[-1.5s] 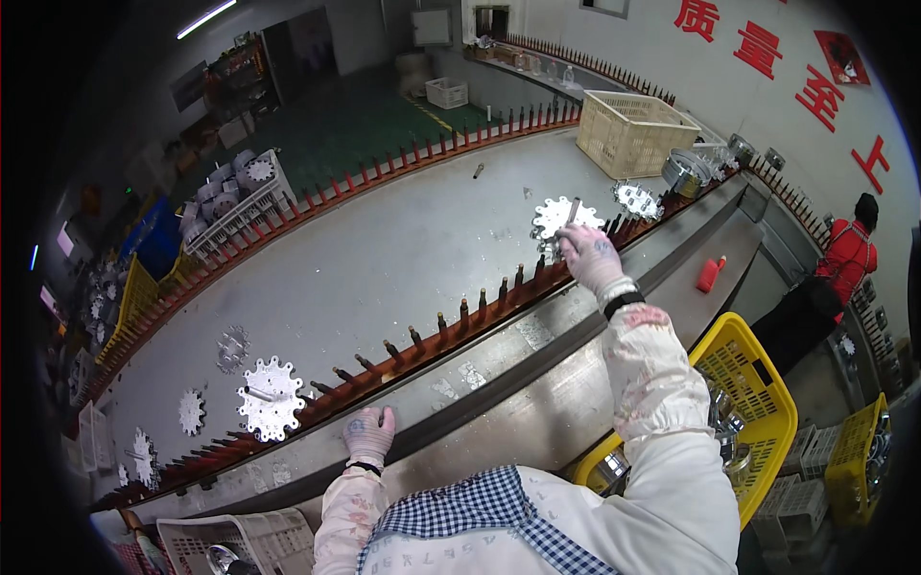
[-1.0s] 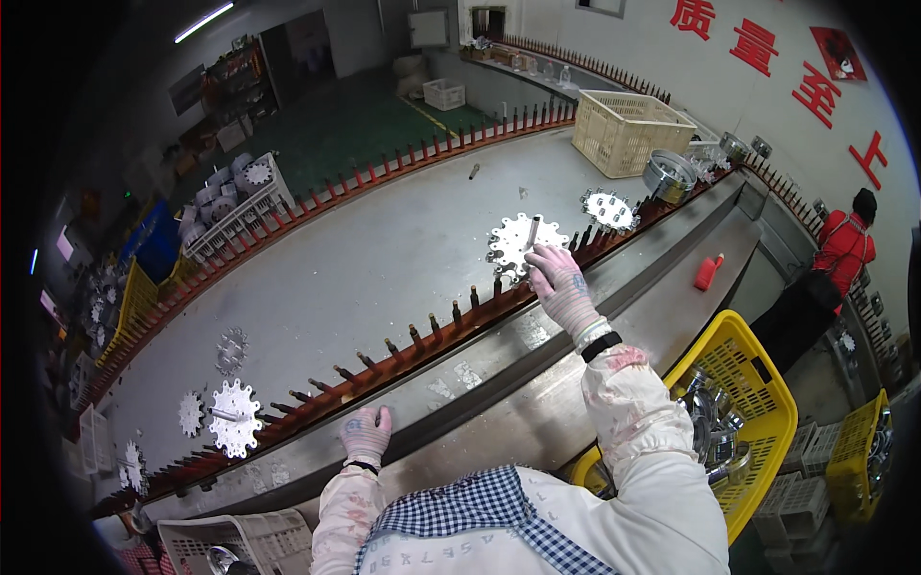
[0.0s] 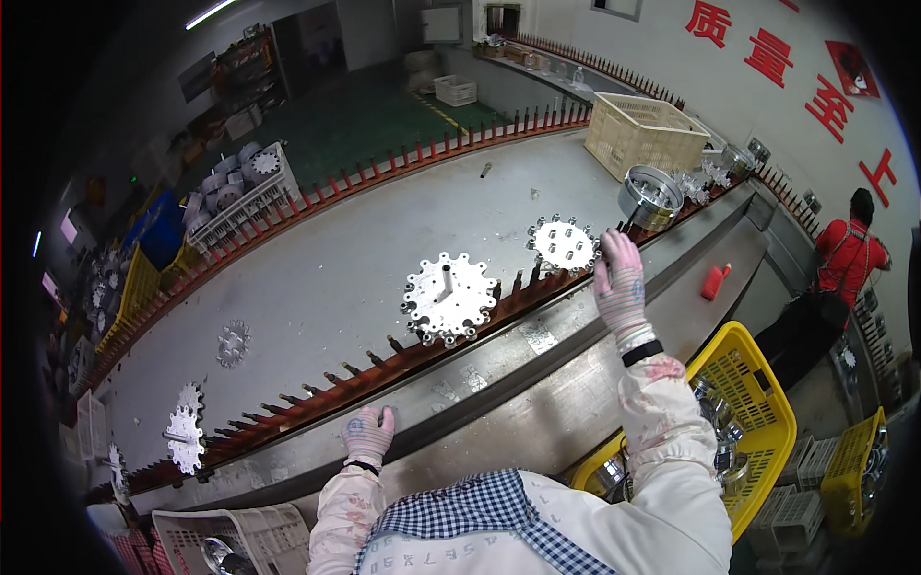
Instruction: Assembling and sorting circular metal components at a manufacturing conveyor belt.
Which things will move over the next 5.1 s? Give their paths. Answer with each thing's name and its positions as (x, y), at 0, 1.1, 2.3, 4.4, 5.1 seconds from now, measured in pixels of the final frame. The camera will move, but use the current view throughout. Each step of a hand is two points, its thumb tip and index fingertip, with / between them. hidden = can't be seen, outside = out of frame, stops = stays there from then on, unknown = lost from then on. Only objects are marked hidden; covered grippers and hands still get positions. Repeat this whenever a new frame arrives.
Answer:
toothed metal disc with studs: (563, 243) (563, 243) (510, 233) (300, 406) (300, 406)
toothed metal disc with studs: hidden hidden (589, 252) (368, 354) (381, 390)
shiny metal ring: (651, 197) (585, 239) hidden hidden hidden
left hand: (387, 410)/(380, 421) (391, 416)/(383, 429) (420, 408)/(413, 419) (375, 444)/(372, 452) (401, 461)/(397, 468)
right hand: (602, 262)/(607, 234) (593, 203)/(594, 194) (524, 283)/(518, 250) (406, 373)/(401, 368) (483, 372)/(462, 349)

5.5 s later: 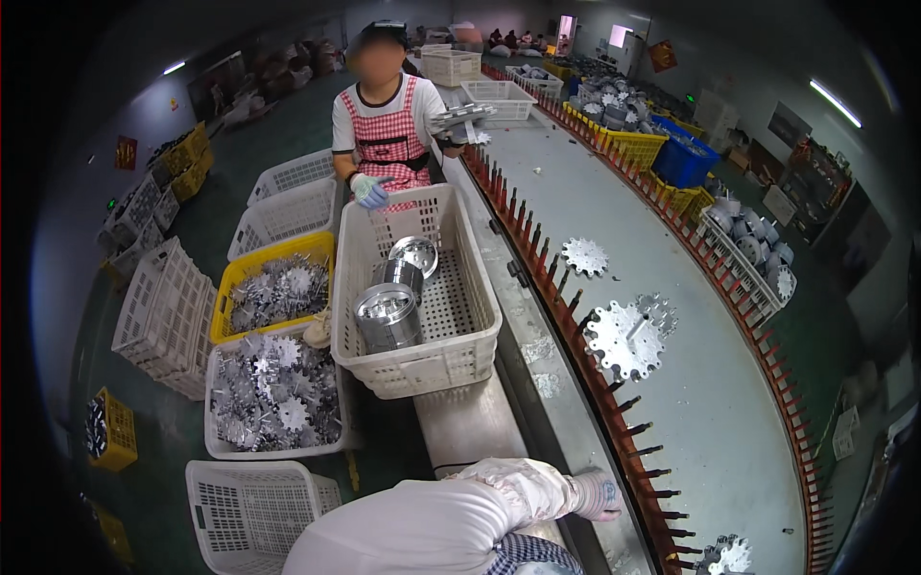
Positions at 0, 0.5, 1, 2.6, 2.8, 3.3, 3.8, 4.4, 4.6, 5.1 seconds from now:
toothed metal disc with studs: (724, 558) (715, 531) (622, 325) stops
chrome ring assembly with disc: hidden hidden hidden (691, 498) (691, 490) (664, 418) (638, 385) (613, 324) (606, 253) (585, 187)
left hand: (614, 514)/(603, 506) (612, 511)/(603, 503) (612, 516)/(601, 509) (615, 514)/(605, 508) (618, 515)/(606, 507) (667, 364)/(662, 363) (642, 358)/(648, 345) (606, 302)/(610, 299) (610, 247)/(606, 220) (576, 170)/(565, 187)
right hand: outside (695, 570)/(714, 539) (688, 550)/(705, 525) (727, 487)/(737, 475) (727, 472)/(737, 462) (703, 425)/(714, 412) (680, 372)/(687, 363) (651, 316)/(656, 303) (588, 369)/(590, 342) (626, 508)/(639, 495)

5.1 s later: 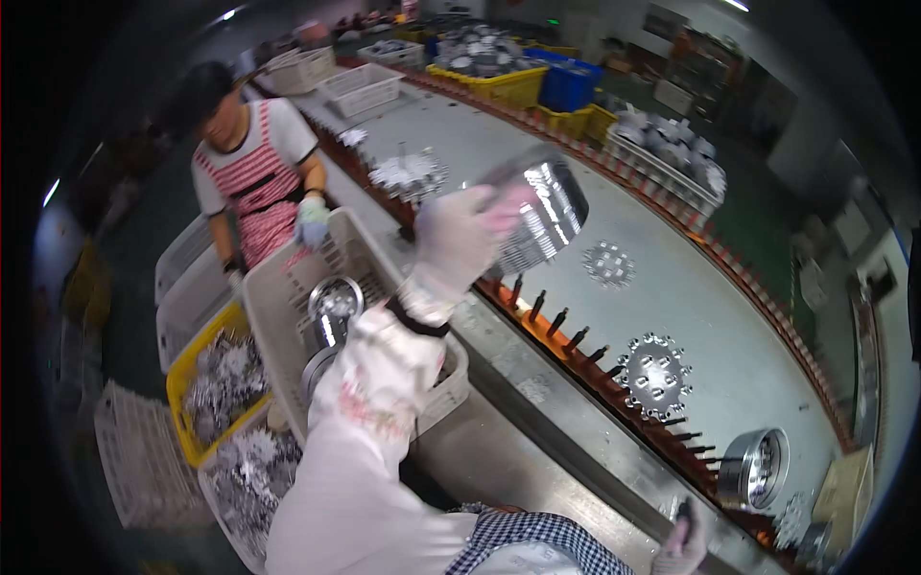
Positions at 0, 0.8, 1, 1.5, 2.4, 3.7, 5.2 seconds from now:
chrome ring assembly with disc: (530, 210) (627, 445) (594, 480) (581, 510) (567, 497) (583, 485) (583, 485)
stack of chrome rings: (754, 469) (754, 469) (754, 469) (754, 469) (754, 469) (512, 258) (812, 518)
wide chrome ring: hidden hidden hidden hidden (780, 503) (780, 503) (809, 487)
left hand: (517, 197)/(501, 217) (604, 530)/(559, 509) (587, 518)/(562, 512) (591, 522)/(566, 527) (592, 486)/(579, 465) (467, 208)/(494, 218) (751, 431)/(772, 415)
right hand: (684, 521)/(690, 503) (562, 492)/(571, 466) (554, 509)/(561, 486) (561, 532)/(565, 518) (567, 529)/(569, 522) (612, 539)/(627, 515) (824, 485)/(837, 475)

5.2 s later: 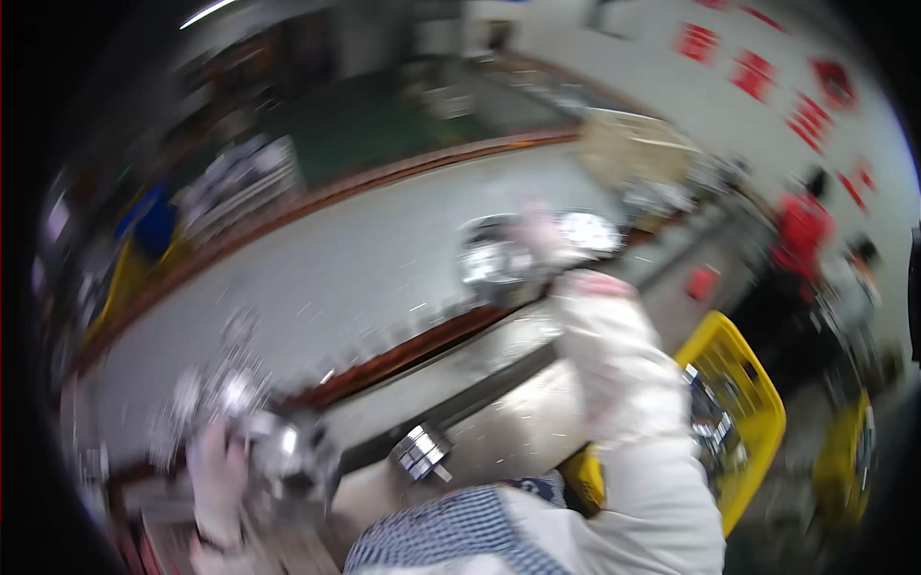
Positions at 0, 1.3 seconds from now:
stack of chrome rings: (285, 460) (379, 481)
wide chrome ring: (502, 259) (391, 313)
left hand: (233, 443)/(226, 414) (334, 461)/(327, 444)
right hand: (515, 232)/(517, 205) (387, 269)/(382, 262)

